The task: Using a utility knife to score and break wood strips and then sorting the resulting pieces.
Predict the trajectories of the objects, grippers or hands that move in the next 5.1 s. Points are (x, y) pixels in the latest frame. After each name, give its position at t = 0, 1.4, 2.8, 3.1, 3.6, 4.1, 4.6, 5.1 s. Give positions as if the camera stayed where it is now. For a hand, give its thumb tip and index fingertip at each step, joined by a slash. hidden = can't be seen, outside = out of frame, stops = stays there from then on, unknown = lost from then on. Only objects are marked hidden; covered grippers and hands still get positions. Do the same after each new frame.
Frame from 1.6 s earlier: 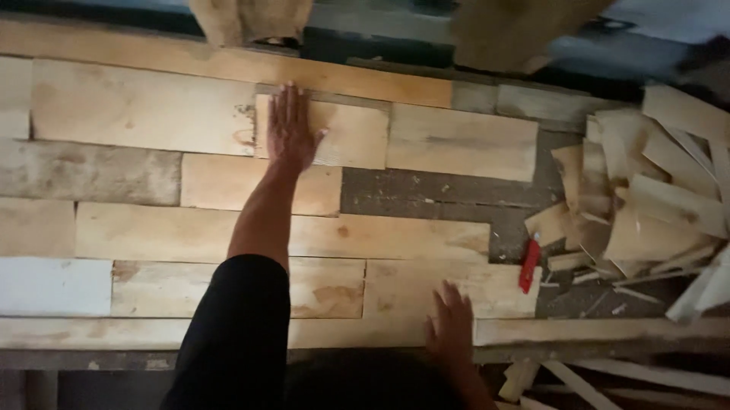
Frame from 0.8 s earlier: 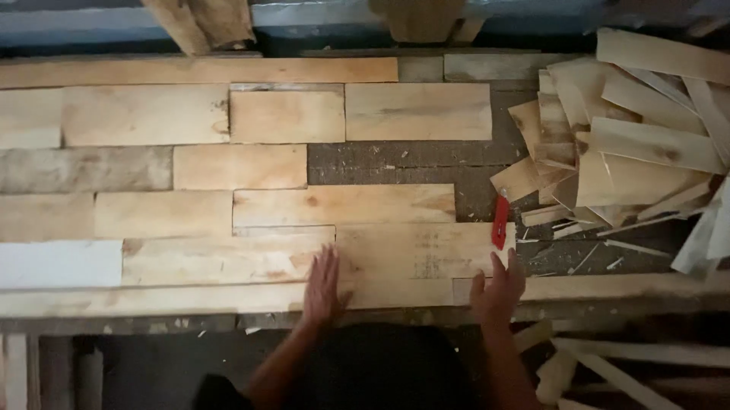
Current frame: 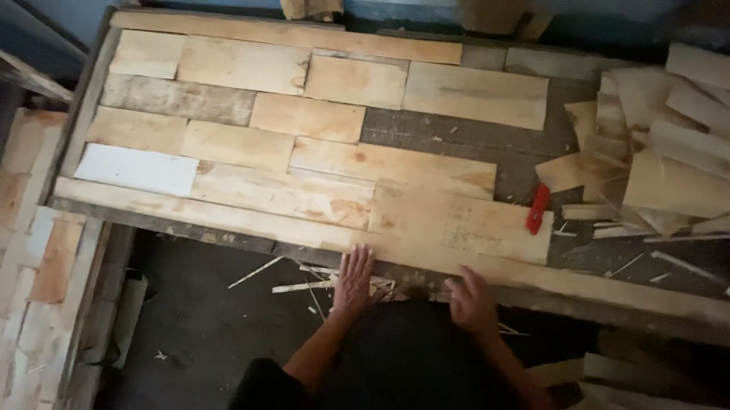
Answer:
long pale wood strip with a knot: (692, 148) (692, 148) (692, 148) (692, 148) (721, 139) outside outside (721, 191)
left hand: (388, 289)/(369, 249) (414, 263)/(373, 257) (439, 263)/(394, 263) (437, 265)/(391, 261) (437, 258)/(391, 255) (439, 259)/(393, 253) (460, 227)/(423, 220) (554, 207)/(559, 209)
right hand: (454, 293)/(450, 279) (726, 293)/outside outside outside (715, 163)/(721, 160) (725, 149)/outside outside (599, 178)/(602, 151)

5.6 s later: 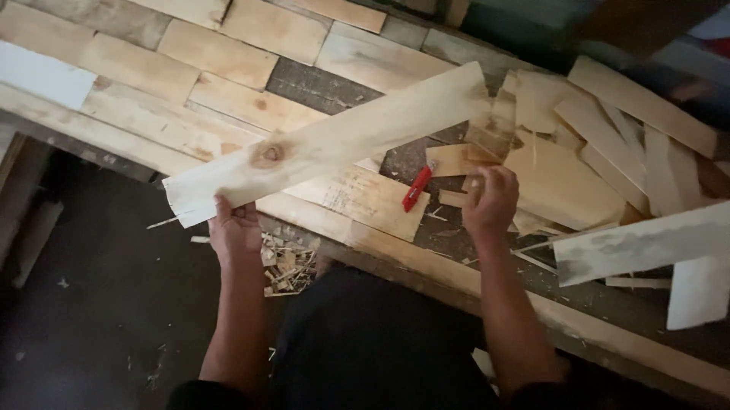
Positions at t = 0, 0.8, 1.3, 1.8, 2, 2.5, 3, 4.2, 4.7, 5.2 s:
long pale wood strip with a knot: (328, 142) (361, 148) (405, 134) (399, 131) (395, 130) (394, 132) (384, 153) (465, 208) (445, 171) (512, 214)
white wood strip with grey stains: (648, 243) (648, 243) (648, 243) (648, 243) (648, 243) (648, 243) (648, 243) (706, 243) (707, 251) (713, 270)
left hand: (215, 197)/(231, 190) (241, 145)/(247, 141) (313, 107)/(316, 109) (309, 111)/(312, 114) (305, 108)/(309, 111) (306, 115)/(309, 118) (306, 133)/(309, 136) (396, 192)/(398, 183) (356, 184)/(359, 176) (435, 198)/(437, 188)
right hand: (476, 179)/(482, 169) (424, 188)/(425, 166) (477, 172)/(478, 169) (470, 164)/(472, 161) (469, 167)/(471, 164) (469, 167)/(472, 164) (472, 202)/(468, 200) (614, 288)/(635, 294) (616, 287)/(618, 289) (721, 339)/(716, 328)

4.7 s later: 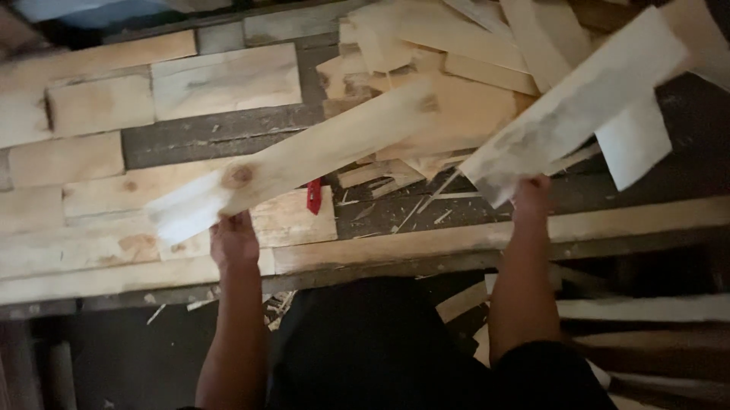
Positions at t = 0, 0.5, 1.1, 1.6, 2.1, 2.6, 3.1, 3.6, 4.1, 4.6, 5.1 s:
long pale wood strip with a knot: (297, 158) (390, 162) (477, 165) (477, 165) (477, 165) (477, 165) (477, 165) (477, 165) (438, 181) (424, 206) (516, 101)
white wood strip with grey stains: (574, 107) (573, 129) (354, 158) (228, 163) (205, 139) (212, 134) (237, 141) (452, 108) (549, 157) (537, 154) (644, 76)
left hand: (217, 217)/(219, 206) (305, 187)/(304, 175) (310, 176)/(336, 174) (215, 189)/(211, 187) (202, 160)/(203, 163) (212, 156)/(212, 158) (229, 159)/(228, 161) (325, 164)/(322, 157) (368, 188)/(368, 181) (345, 229)/(338, 232) (310, 225)/(310, 225)
right hand: (519, 178)/(525, 177) (605, 191)/(604, 180) (454, 166)/(444, 151) (385, 151)/(388, 126) (363, 187)/(366, 163) (357, 186)/(361, 163) (351, 169)/(371, 140) (450, 191)/(450, 186) (509, 199)/(508, 195) (494, 206)/(491, 205) (586, 113)/(597, 117)

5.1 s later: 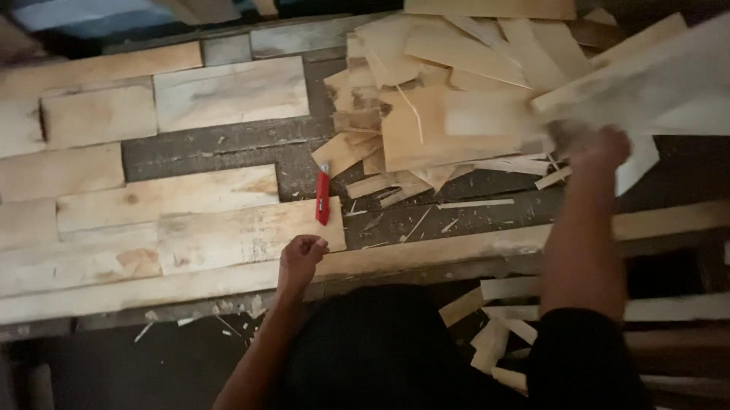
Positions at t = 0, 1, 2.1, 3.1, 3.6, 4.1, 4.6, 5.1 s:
long pale wood strip with a knot: (519, 114) (595, 140) (595, 140) hidden hidden hidden hidden hidden
wide tan wood sheet: (428, 137) (461, 109) (578, 129) stops
orange-tinted wood strip: hidden (394, 113) (456, 116) (494, 33) (531, 94) (400, 155) (262, 154) (225, 144)
left hand: (321, 240)/(320, 241) (312, 244)/(311, 244) (308, 249)/(306, 249) (307, 247)/(305, 246) (337, 223)/(339, 212) (275, 210)/(287, 207) (149, 220)/(144, 219) (178, 244)/(177, 242)
right hand: (589, 124)/(600, 128) (471, 134)/(464, 120) (413, 131)/(408, 105) (497, 58)/outside (657, 48)/outside (538, 116)/(524, 75) (358, 142)/(371, 143) (311, 136)/(317, 138)

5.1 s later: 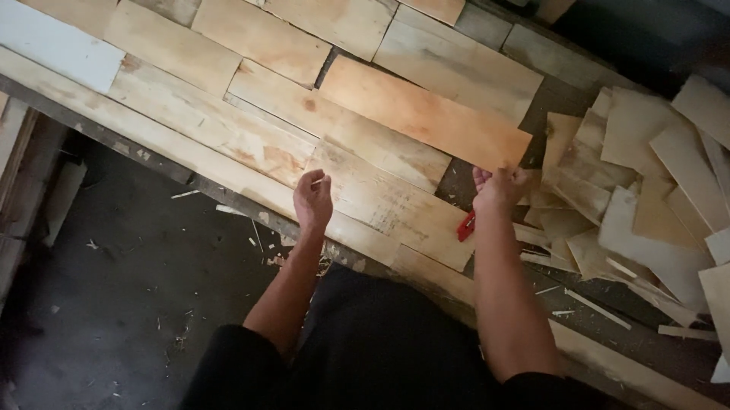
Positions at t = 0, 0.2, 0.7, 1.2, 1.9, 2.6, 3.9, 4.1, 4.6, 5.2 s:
left hand: (326, 177)/(322, 173) (325, 185)/(320, 182) (336, 197)/(331, 192) (333, 165)/(329, 158) (334, 105)/(325, 78) stops
right hand: (506, 157)/(504, 159) (497, 157)/(500, 160) (491, 156)/(490, 158) (487, 168)/(493, 163) (504, 157)/(507, 159) (509, 157)/(510, 160) (507, 153)/(510, 156) (508, 156)/(510, 161) (507, 155)/(508, 160) (511, 172)/(517, 175)

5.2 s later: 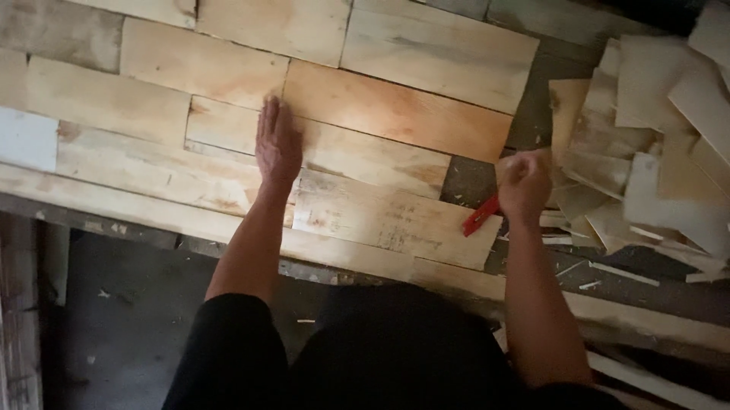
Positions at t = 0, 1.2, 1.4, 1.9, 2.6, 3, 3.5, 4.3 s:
red utility knife: (481, 214) (495, 215) (488, 219) (463, 208) (419, 115) stops
left hand: (295, 131)/(283, 101) (405, 132)/(413, 101) (405, 131)/(410, 100) (408, 131)/(410, 98) (411, 135)/(408, 99) (409, 139)/(410, 102) (411, 138)/(409, 100) (404, 135)/(409, 100)
right hand: (513, 163)/(520, 162) (484, 219)/(495, 215) (479, 226)/(484, 219) (464, 218)/(461, 193) (414, 133)/(430, 104) (410, 136)/(431, 107) (413, 136)/(433, 107) (407, 142)/(433, 103)

